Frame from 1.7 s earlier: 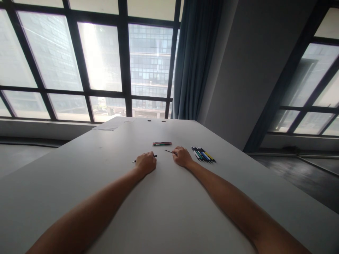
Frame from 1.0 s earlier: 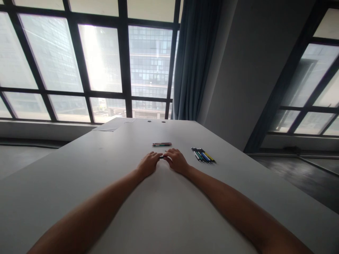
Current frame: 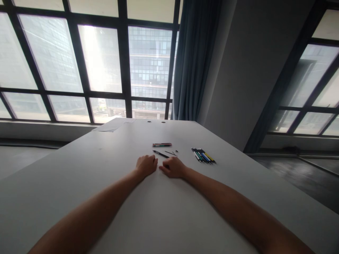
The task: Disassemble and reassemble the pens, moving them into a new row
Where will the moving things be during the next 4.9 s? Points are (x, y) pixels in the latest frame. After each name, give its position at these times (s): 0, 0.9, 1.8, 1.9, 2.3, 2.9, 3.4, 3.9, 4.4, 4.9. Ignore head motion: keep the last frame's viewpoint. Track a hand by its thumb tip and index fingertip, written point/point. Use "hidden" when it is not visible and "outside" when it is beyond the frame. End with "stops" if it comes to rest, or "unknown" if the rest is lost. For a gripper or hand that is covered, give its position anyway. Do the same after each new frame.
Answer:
black pen: (162, 155) (157, 161) (154, 158) (152, 158) (149, 157) (148, 158) (151, 156) (152, 158) stops
left hand: (157, 159)/(154, 162) (161, 162)/(161, 158) (161, 159)/(161, 159) (160, 158)/(159, 159) (154, 156)/(154, 158) (153, 155)/(153, 157) (156, 155)/(157, 155) (157, 158)/(157, 158) stops
right hand: (161, 166)/(167, 168) (171, 152)/(171, 154) (173, 156)/(173, 158) (172, 156)/(172, 158) (174, 152)/(172, 153) (175, 152)/(172, 153) (176, 152)/(174, 151) (173, 156)/(171, 156) (171, 156)/(168, 155) (171, 156)/(168, 156)

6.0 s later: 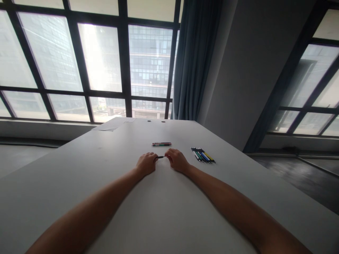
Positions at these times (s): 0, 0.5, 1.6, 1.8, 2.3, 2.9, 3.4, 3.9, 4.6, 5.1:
right hand: (168, 156)/(165, 158) (176, 150)/(173, 147) (179, 153)/(176, 154) (177, 153)/(172, 153) (170, 153)/(165, 153) (167, 154)/(167, 155) (166, 156)/(165, 156) (166, 157)/(165, 156) (165, 157)/(164, 157) (165, 156)/(165, 159)

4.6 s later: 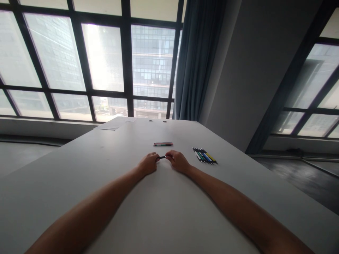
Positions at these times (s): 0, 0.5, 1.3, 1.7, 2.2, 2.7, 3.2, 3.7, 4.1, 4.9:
black pen: (156, 158) (157, 158) (157, 159) (157, 159) (157, 158) (158, 158) (166, 155) (173, 153) (176, 155) (172, 155)
left hand: (158, 159)/(160, 161) (159, 159)/(161, 161) (159, 160)/(162, 160) (160, 159)/(162, 160) (160, 159)/(162, 161) (160, 160)/(161, 161) (159, 159)/(161, 157) (157, 159)/(158, 152) (155, 158)/(158, 155) (155, 159)/(158, 157)
right hand: (167, 157)/(165, 156) (166, 156)/(166, 159) (166, 155)/(167, 158) (166, 157)/(166, 158) (166, 156)/(167, 158) (166, 157)/(167, 159) (170, 154)/(168, 151) (166, 158)/(167, 156) (163, 161)/(170, 161) (162, 164)/(166, 157)

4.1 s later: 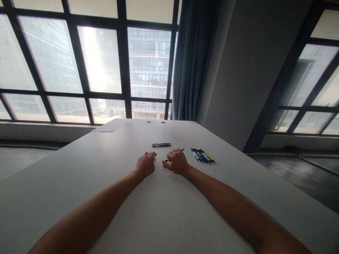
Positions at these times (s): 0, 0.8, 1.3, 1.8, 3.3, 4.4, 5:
black pen: (174, 155) (171, 155) (172, 150) (201, 142) hidden hidden hidden
green pen: (161, 146) (161, 146) (161, 146) (161, 146) (161, 146) (160, 156) (158, 151)
left hand: (153, 159)/(157, 156) (153, 160)/(157, 158) (153, 160)/(157, 159) (154, 160)/(157, 159) (155, 159)/(157, 160) (159, 159)/(160, 154) (153, 151)/(151, 149)
right hand: (162, 162)/(169, 161) (161, 165)/(164, 158) (167, 151)/(166, 147) (200, 140)/(199, 140) (172, 149)/(171, 146) (164, 157)/(163, 156) (168, 153)/(165, 152)

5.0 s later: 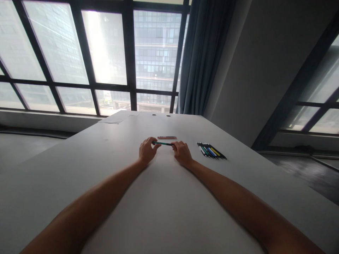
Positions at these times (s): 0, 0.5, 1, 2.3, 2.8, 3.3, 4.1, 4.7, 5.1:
green pen: (164, 143) (166, 142) (166, 144) (165, 144) (164, 145) (161, 148) (160, 151) stops
left hand: (159, 143)/(157, 141) (156, 140)/(158, 139) (156, 139)/(157, 147) (154, 139)/(155, 151) (155, 143)/(157, 146) (165, 150)/(167, 148) (167, 152)/(166, 152) stops
right hand: (173, 146)/(171, 144) (175, 146)/(171, 143) (176, 145)/(171, 145) (176, 145)/(171, 144) (174, 144)/(171, 144) (170, 146)/(168, 149) (168, 149)/(168, 154) (168, 152)/(168, 152) (170, 147)/(169, 152)

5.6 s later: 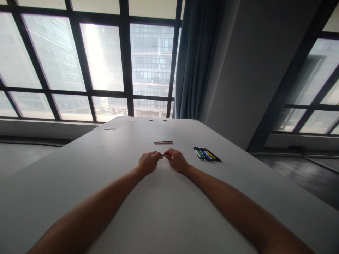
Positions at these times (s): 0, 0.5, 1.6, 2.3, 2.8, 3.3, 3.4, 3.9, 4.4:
green pen: (155, 157) (155, 157) (153, 157) (153, 157) (150, 157) (146, 155) stops
small pen tip cone: (164, 155) (165, 155) (176, 150) (178, 151) hidden hidden hidden hidden hidden
right hand: (165, 155)/(165, 156) (165, 155)/(164, 155) (176, 150)/(175, 150) (182, 146)/(179, 144) (164, 156)/(163, 156) (168, 154)/(166, 155) (167, 155)/(166, 155) (171, 153)/(169, 153) (170, 152)/(167, 153)

